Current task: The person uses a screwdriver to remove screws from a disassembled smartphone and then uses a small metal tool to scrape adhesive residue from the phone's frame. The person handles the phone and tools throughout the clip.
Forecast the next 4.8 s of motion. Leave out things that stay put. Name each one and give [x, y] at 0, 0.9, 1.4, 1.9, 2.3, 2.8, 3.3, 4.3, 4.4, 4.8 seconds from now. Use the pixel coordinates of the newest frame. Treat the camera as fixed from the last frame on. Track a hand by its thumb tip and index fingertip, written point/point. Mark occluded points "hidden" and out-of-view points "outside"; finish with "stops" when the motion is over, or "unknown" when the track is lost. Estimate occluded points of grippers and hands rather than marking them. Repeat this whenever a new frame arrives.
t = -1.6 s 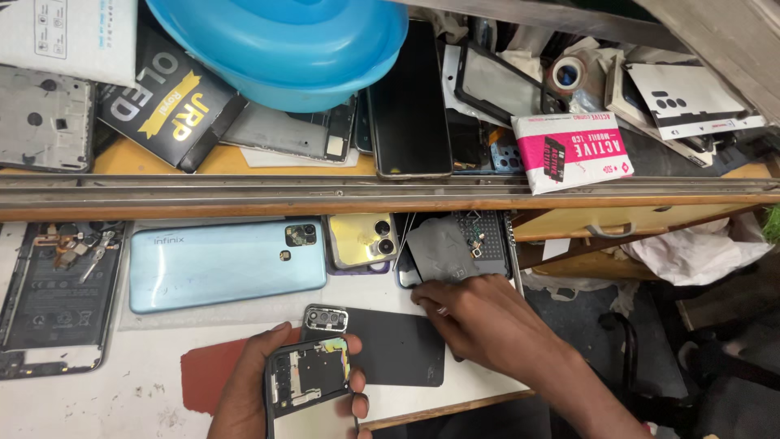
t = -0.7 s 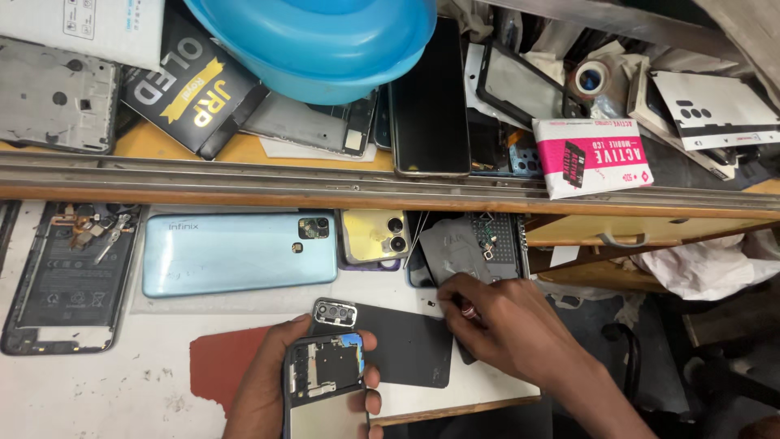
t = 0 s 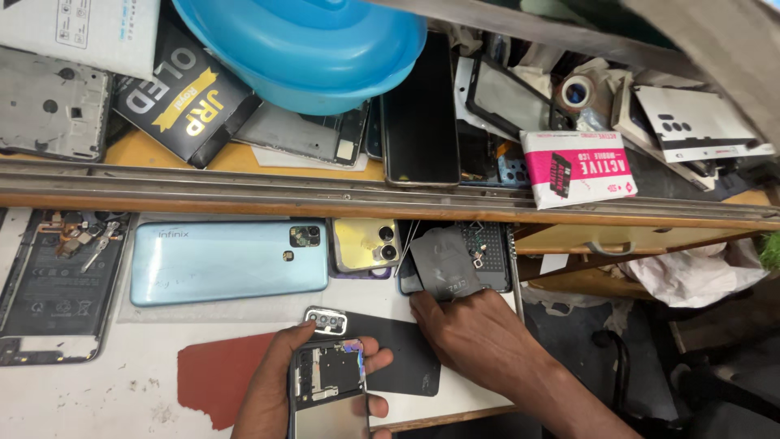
opened smartphone with silver battery: [329, 395] [342, 399] [363, 414] [365, 420] [372, 427] [373, 426] [374, 424] [383, 431] stops
silver screwdriver with red cap: hidden [484, 355] outside [453, 436] outside [443, 415] [444, 396] [442, 403] [446, 403] [448, 394]
left hand: [304, 313]/[367, 345] [312, 322]/[385, 344] [338, 336]/[403, 358] [343, 339]/[400, 359] [353, 339]/[403, 362] [350, 345]/[402, 368] [348, 346]/[401, 368] [359, 344]/[419, 380] [355, 342]/[404, 373] [358, 343]/[415, 388]
right hand: [422, 316]/[428, 306] [526, 306]/[504, 302] [434, 403]/[460, 375] [421, 407]/[456, 392] [412, 415]/[448, 417] [426, 407]/[457, 410] [429, 393]/[452, 385] [429, 398]/[454, 379] [427, 392]/[464, 374] [437, 378]/[469, 371]

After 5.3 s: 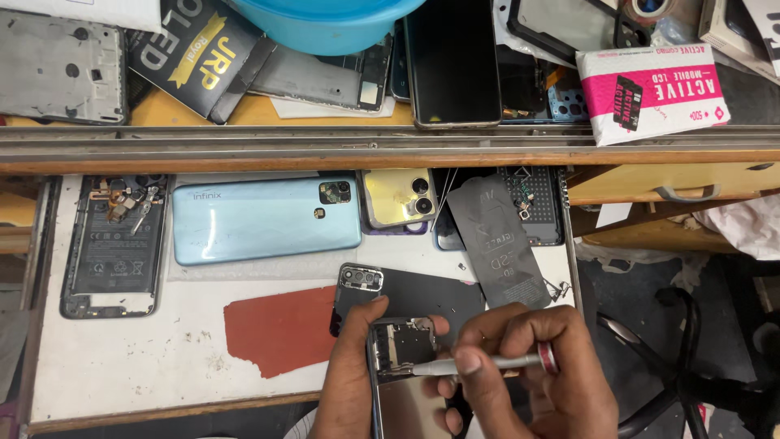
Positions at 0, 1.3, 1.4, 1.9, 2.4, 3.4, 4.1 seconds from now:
silver screwdriver with red cap: [478, 365] [483, 363] [480, 364] [486, 366] [504, 357] [500, 359] [493, 357]
right hand: [474, 345]/[512, 347] [482, 341]/[507, 335] [475, 345]/[499, 338] [479, 366]/[508, 349] [502, 340]/[538, 334] [496, 338]/[528, 334] [491, 346]/[523, 337]

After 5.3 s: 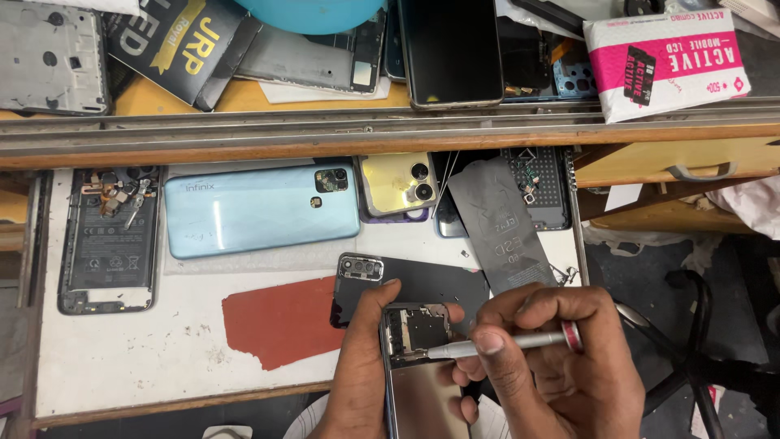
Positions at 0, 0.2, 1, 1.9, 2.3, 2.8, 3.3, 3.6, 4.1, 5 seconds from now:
opened smartphone with silver battery: [422, 370] [422, 369] [429, 373] [434, 376] [433, 376] [432, 377] [429, 375] [438, 381] [448, 397] [434, 392]
silver screwdriver with red cap: [497, 345] [498, 345] [511, 356] [504, 341] [502, 333] [505, 338] [532, 337] [574, 342] [565, 378] [506, 337]
left hand: [386, 284]/[455, 315] [388, 284]/[458, 318] [401, 285]/[468, 321] [406, 284]/[473, 317] [406, 295]/[464, 329] [406, 288]/[463, 332] [402, 288]/[466, 320] [413, 294]/[491, 326] [426, 305]/[502, 339] [410, 305]/[462, 330]
right hand: [493, 326]/[529, 322] [497, 326]/[531, 319] [503, 334]/[551, 326] [486, 331]/[508, 308] [494, 316]/[512, 290] [516, 340]/[534, 315] [540, 325]/[567, 308] [592, 313]/[636, 306] [567, 335]/[609, 337] [481, 341]/[516, 340]

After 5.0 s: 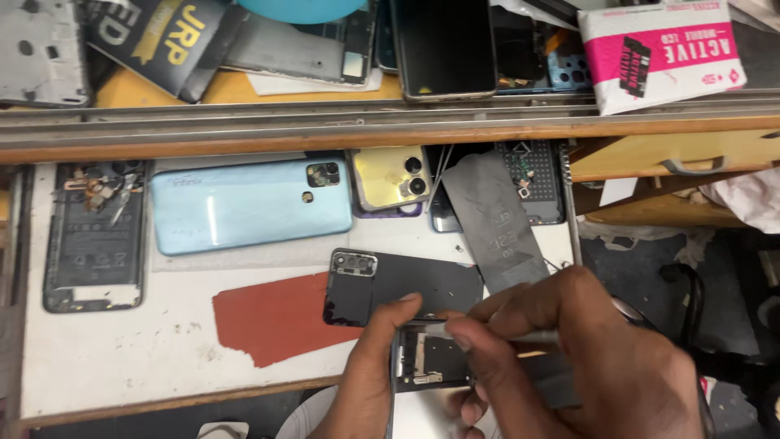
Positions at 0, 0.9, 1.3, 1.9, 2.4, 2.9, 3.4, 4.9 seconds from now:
silver screwdriver with red cap: [506, 334] [526, 319] [503, 319] [510, 309] [508, 304] [508, 316] [518, 332] [635, 369]
left hand: [407, 301]/[461, 326] [424, 304]/[494, 347] [413, 298]/[483, 340] [418, 309]/[489, 337] [418, 303]/[479, 348] [429, 304]/[493, 348] [425, 303]/[497, 352] [408, 303]/[502, 331]
right hand: [480, 339]/[516, 338] [504, 328]/[538, 307] [483, 347]/[500, 324] [481, 326]/[518, 300] [484, 326]/[517, 292] [496, 320]/[529, 306] [516, 319]/[543, 299] [613, 331]/[620, 341]

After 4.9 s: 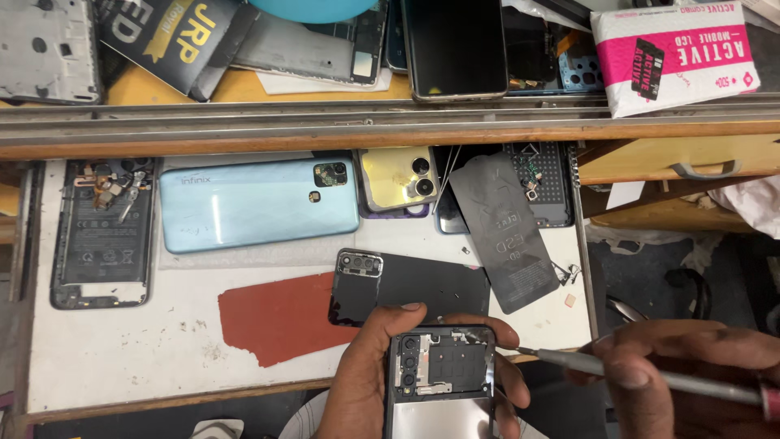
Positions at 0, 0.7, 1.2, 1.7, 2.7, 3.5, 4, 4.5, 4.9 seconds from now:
silver screwdriver with red cap: [640, 376] [555, 395] [565, 397] [572, 392] [588, 385] [589, 384] [597, 379] [644, 342] [615, 394]
left hand: [413, 306]/[507, 335] [393, 299]/[407, 307] [392, 312]/[403, 310] [385, 309]/[400, 307] [388, 310]/[481, 323] [387, 318]/[398, 320] [383, 316]/[396, 323] [388, 316]/[493, 322] [384, 321]/[479, 322]
right hand: [618, 338]/[624, 348] [555, 369]/[515, 367] [575, 375]/[527, 346] [579, 368]/[523, 355] [655, 393]/[579, 355] [676, 400]/[602, 359] [636, 370]/[594, 352] [662, 317]/[645, 325] [680, 365]/[588, 366]

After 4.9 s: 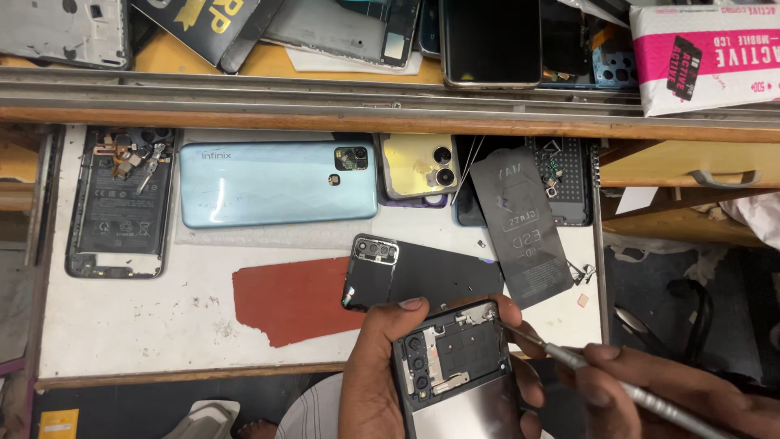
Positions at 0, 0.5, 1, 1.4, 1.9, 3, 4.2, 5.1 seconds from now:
opened smartphone with silver battery: [457, 379] [460, 375] [460, 380] [455, 381] [451, 377] [459, 386] [467, 391] [468, 392]
silver screwdriver with red cap: [628, 391] [623, 388] [620, 296] [601, 304] [600, 312] [622, 338] [618, 351] [621, 350]
left hand: [408, 305]/[505, 311] [421, 298]/[512, 308] [420, 294]/[511, 313] [421, 297]/[506, 320] [425, 289]/[508, 317] [440, 299]/[516, 340] [455, 299]/[538, 345] [456, 308]/[532, 353]
right hand: [697, 367]/[600, 363] [587, 387]/[574, 343] [606, 284]/[636, 283] [583, 300]/[607, 288] [593, 306]/[615, 307] [618, 351]/[627, 326] [603, 368]/[608, 361] [601, 375]/[602, 348]

